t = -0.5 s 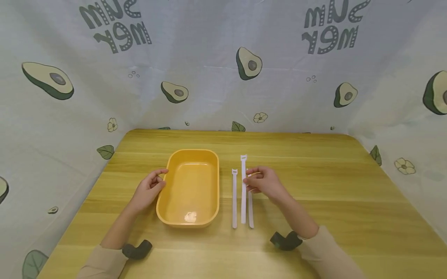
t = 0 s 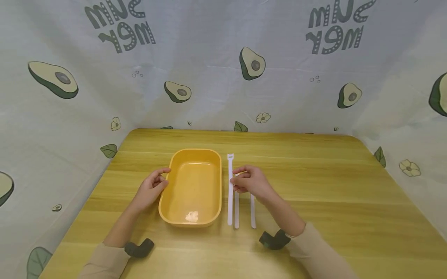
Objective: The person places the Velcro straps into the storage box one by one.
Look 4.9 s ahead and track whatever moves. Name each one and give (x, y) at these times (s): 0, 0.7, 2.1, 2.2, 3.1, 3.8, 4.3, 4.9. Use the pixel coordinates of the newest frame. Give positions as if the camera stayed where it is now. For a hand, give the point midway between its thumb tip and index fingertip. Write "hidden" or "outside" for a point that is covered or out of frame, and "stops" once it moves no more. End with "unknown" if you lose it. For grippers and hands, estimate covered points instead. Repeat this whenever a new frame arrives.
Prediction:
white Velcro strap: (230, 190) (208, 187) (186, 186) (185, 186) (185, 189) (185, 192) stops
right hand: (240, 179) (217, 175) (195, 175) (195, 176) (195, 181) (197, 184) (191, 184) (212, 173)

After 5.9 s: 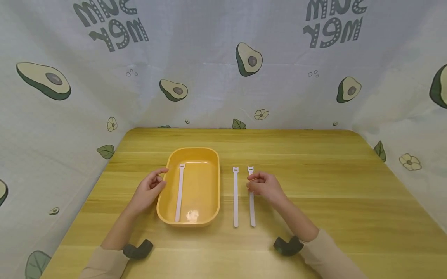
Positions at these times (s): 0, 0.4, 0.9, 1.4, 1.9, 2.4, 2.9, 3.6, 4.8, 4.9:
white Velcro strap: (251, 197) (251, 197) (251, 198) (254, 197) (256, 197) (251, 192) (241, 189) (222, 181) (187, 181) (187, 181)
right hand: (256, 183) (262, 184) (260, 186) (261, 187) (262, 187) (258, 179) (248, 174) (232, 168) (197, 167) (196, 168)

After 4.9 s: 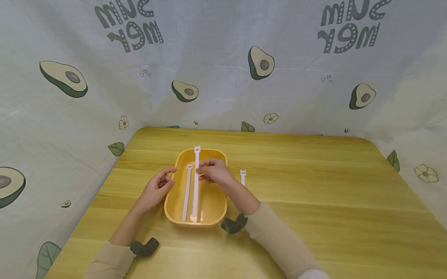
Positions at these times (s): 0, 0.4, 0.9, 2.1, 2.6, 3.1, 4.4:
white Velcro strap: (196, 182) (194, 183) (194, 186) (196, 193) stops
right hand: (204, 169) (203, 171) (204, 175) (207, 186) (207, 185) (206, 183) (232, 175)

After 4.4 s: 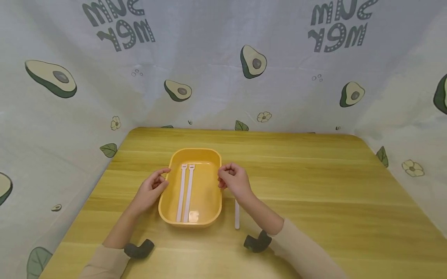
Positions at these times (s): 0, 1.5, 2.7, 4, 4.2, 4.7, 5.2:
white Velcro strap: (237, 202) (237, 199) (237, 197) (220, 186) (217, 186) (208, 185) (199, 183)
right hand: (226, 174) (246, 190) (246, 186) (230, 174) (227, 173) (218, 172) (208, 170)

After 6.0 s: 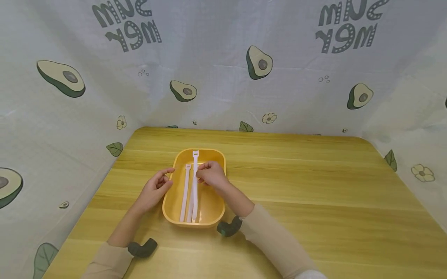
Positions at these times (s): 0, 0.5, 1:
right hand: (204, 173) (206, 178) (212, 182)

